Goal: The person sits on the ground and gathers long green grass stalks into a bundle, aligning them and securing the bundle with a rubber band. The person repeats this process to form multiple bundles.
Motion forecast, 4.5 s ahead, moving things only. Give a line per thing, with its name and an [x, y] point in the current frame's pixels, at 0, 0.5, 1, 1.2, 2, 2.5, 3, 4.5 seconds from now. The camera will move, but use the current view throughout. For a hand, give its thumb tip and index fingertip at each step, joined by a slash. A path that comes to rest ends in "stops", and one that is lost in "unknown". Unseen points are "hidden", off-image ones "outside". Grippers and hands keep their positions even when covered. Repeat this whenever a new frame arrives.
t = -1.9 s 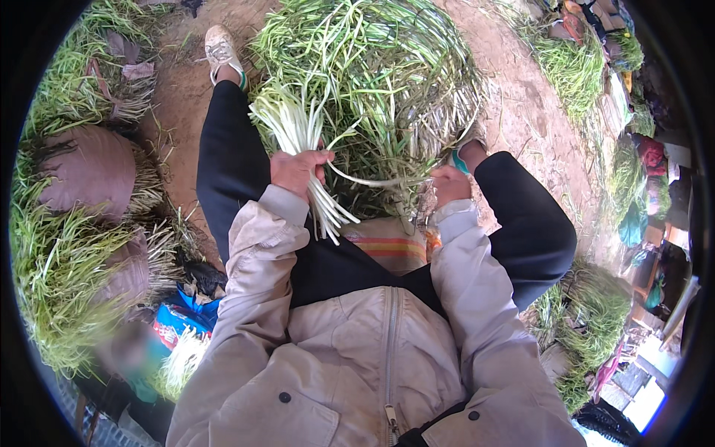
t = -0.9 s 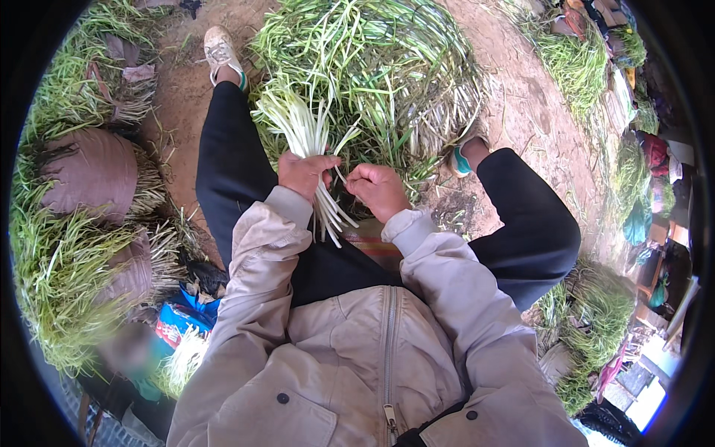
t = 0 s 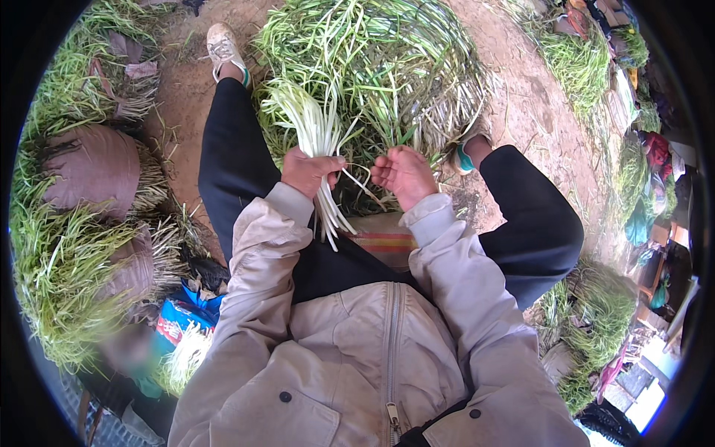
bundle of pale green stalks: [317, 148] [320, 147] [320, 148] [312, 148] [274, 140] [282, 148] [295, 151] [300, 152]
single green stalk: [343, 169] [346, 170] [348, 175] [344, 172] [318, 156] [315, 165] [319, 161] [325, 163]
left hand: [342, 159]/[338, 155] [344, 161]/[340, 154] [346, 164]/[343, 153] [336, 162]/[335, 150] [289, 136]/[285, 125] [301, 144]/[301, 137] [314, 153]/[316, 145] [319, 161]/[321, 148]
right hand: [392, 150]/[388, 154] [364, 171]/[363, 178] [404, 153]/[401, 158] [479, 142]/[478, 144] [389, 204]/[392, 208] [411, 181]/[411, 160] [335, 152]/[336, 138] [345, 153]/[346, 152]

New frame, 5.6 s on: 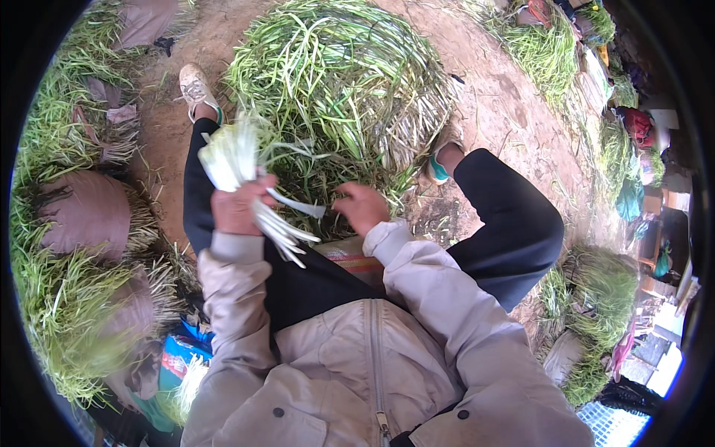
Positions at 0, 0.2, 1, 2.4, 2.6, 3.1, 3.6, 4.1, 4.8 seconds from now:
bundle of pale green stalks: [241, 182] [150, 178] [209, 184] [268, 173] [269, 173] [280, 176] [253, 174] [247, 176] [262, 178]
single green stalk: hidden hidden [312, 189] [302, 194] [303, 195] [310, 192] [288, 192] stops
left hand: [263, 180]/[256, 167] [161, 185]/[161, 170] [211, 172]/[231, 154] [297, 186]/[296, 181] [298, 188]/[297, 181] [309, 196]/[304, 186] [277, 180]/[275, 172] [273, 180]/[272, 172] [284, 182]/[288, 175]
right hand: [337, 202]/[341, 191] [361, 192]/[371, 189] [317, 238]/[312, 229] [310, 226]/[314, 219] [308, 227]/[313, 223] [318, 186]/[314, 191] [342, 186]/[338, 194] [388, 211]/[391, 188] [316, 178]/[310, 177]

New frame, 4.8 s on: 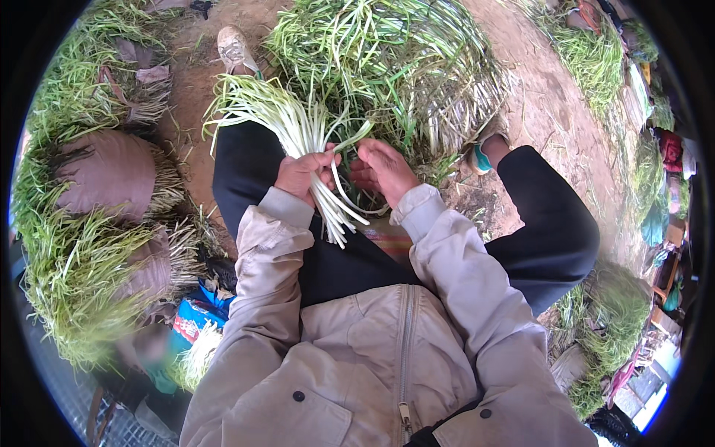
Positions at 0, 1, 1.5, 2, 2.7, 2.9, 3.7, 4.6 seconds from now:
bundle of pale green stalks: [304, 145] [311, 144] [265, 125] [301, 153] [305, 161] [302, 164] [218, 159] [230, 218]
single green stalk: [334, 165] [340, 167] [316, 153] [342, 164] [338, 182] [345, 189] hidden hidden
left hand: [328, 152]/[331, 145] [338, 163]/[335, 164] [302, 132]/[299, 129] [333, 162]/[332, 158] [336, 173]/[335, 167] [333, 174]/[331, 165] [225, 158]/[231, 139] [217, 235]/[256, 207]
right hand: [361, 151]/[354, 150] [403, 187]/[406, 184] [369, 195]/[364, 202] [358, 183]/[358, 193] [351, 196]/[356, 194] [372, 213]/[377, 214] [427, 194]/[425, 187] [334, 213]/[331, 204]

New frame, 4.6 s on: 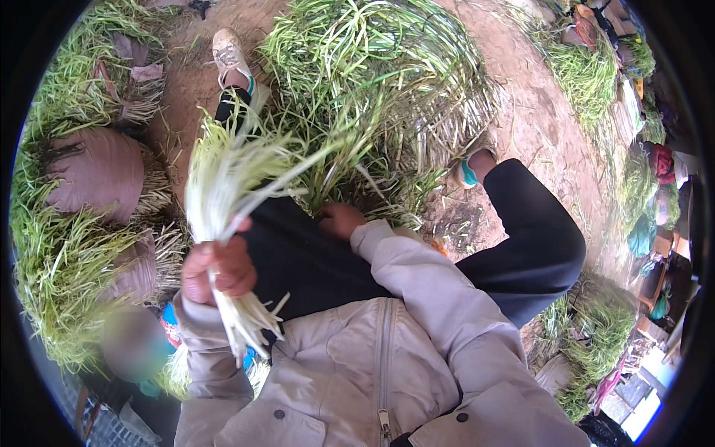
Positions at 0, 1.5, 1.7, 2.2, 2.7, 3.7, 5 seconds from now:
bundle of pale green stalks: [218, 229] [292, 151] [295, 151] [303, 154] [212, 157] [267, 158] [155, 191]
single green stalk: hidden [331, 178] [331, 177] [336, 179] [280, 175] [322, 175] hidden
left hand: [205, 246]/[243, 219] [327, 168]/[322, 162] [330, 173]/[324, 164] [332, 173]/[326, 164] [234, 143]/[228, 135] [297, 161]/[295, 156] [152, 196]/[163, 177]
right hand: [319, 224]/[317, 215] [345, 208]/[343, 185] [339, 204]/[338, 194] [349, 182]/[352, 189] [433, 201]/[437, 200] [360, 195]/[354, 202] [336, 204]/[340, 194]

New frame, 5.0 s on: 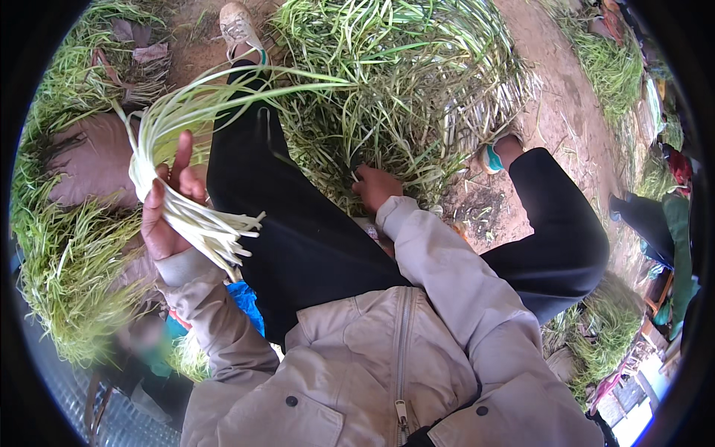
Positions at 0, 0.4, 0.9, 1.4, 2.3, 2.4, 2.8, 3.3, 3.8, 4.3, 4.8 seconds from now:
bundle of pale green stalks: [156, 184] [261, 152] [302, 145] [299, 144] [317, 135] [320, 135] [303, 135] [286, 138] [306, 139] [314, 141] [315, 139]
single green stalk: hidden [361, 151] [349, 160] [344, 156] [366, 159] [363, 164] [346, 170] [347, 163] [341, 178] [351, 169] [353, 172]
left hand: [153, 190]/[165, 169] [268, 135]/[282, 127] [342, 160]/[336, 154] [337, 157]/[330, 146] [356, 155]/[351, 150] [358, 157]/[354, 154] [339, 156]/[336, 153] [315, 148]/[315, 139] [332, 156]/[335, 147] [344, 157]/[345, 147] [347, 159]/[346, 153]
right hand: [356, 185]/[359, 174] [375, 193]/[364, 173] [360, 192]/[352, 177] [383, 169]/[382, 172] [384, 169]/[385, 177] [376, 170]/[377, 177] [374, 196]/[383, 194] [454, 193]/[457, 197] [408, 177]/[404, 164] [368, 139]/[362, 143] [354, 170]/[348, 172]

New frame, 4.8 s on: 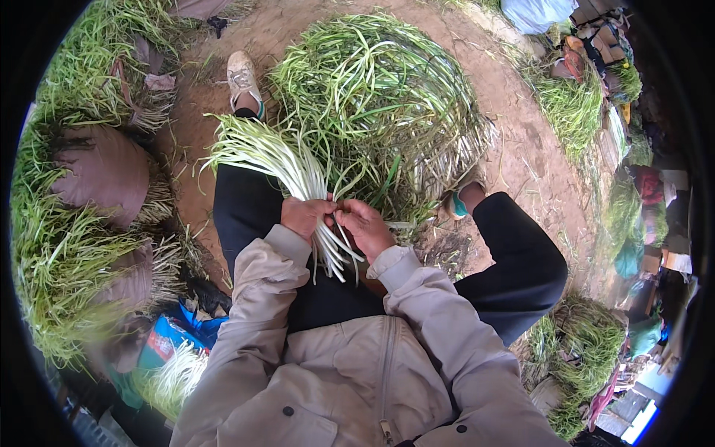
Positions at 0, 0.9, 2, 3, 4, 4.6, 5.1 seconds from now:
bundle of pale green stalks: [305, 184] [307, 185] [298, 187] [298, 197] [147, 188] [279, 187] [276, 189]
single green stalk: hidden hidden hidden hidden [348, 207] [342, 179] hidden
left hand: [331, 203]/[331, 198] [336, 207]/[332, 200] [325, 204]/[323, 197] [326, 212]/[327, 210] [133, 194]/[145, 179] [311, 191]/[305, 187] [307, 195]/[302, 190]
right hand: [337, 212]/[332, 214] [385, 188]/[381, 170] [406, 227]/[401, 222] [332, 228]/[332, 230] [374, 216]/[379, 216] [357, 209]/[359, 208] [368, 227]/[368, 203]

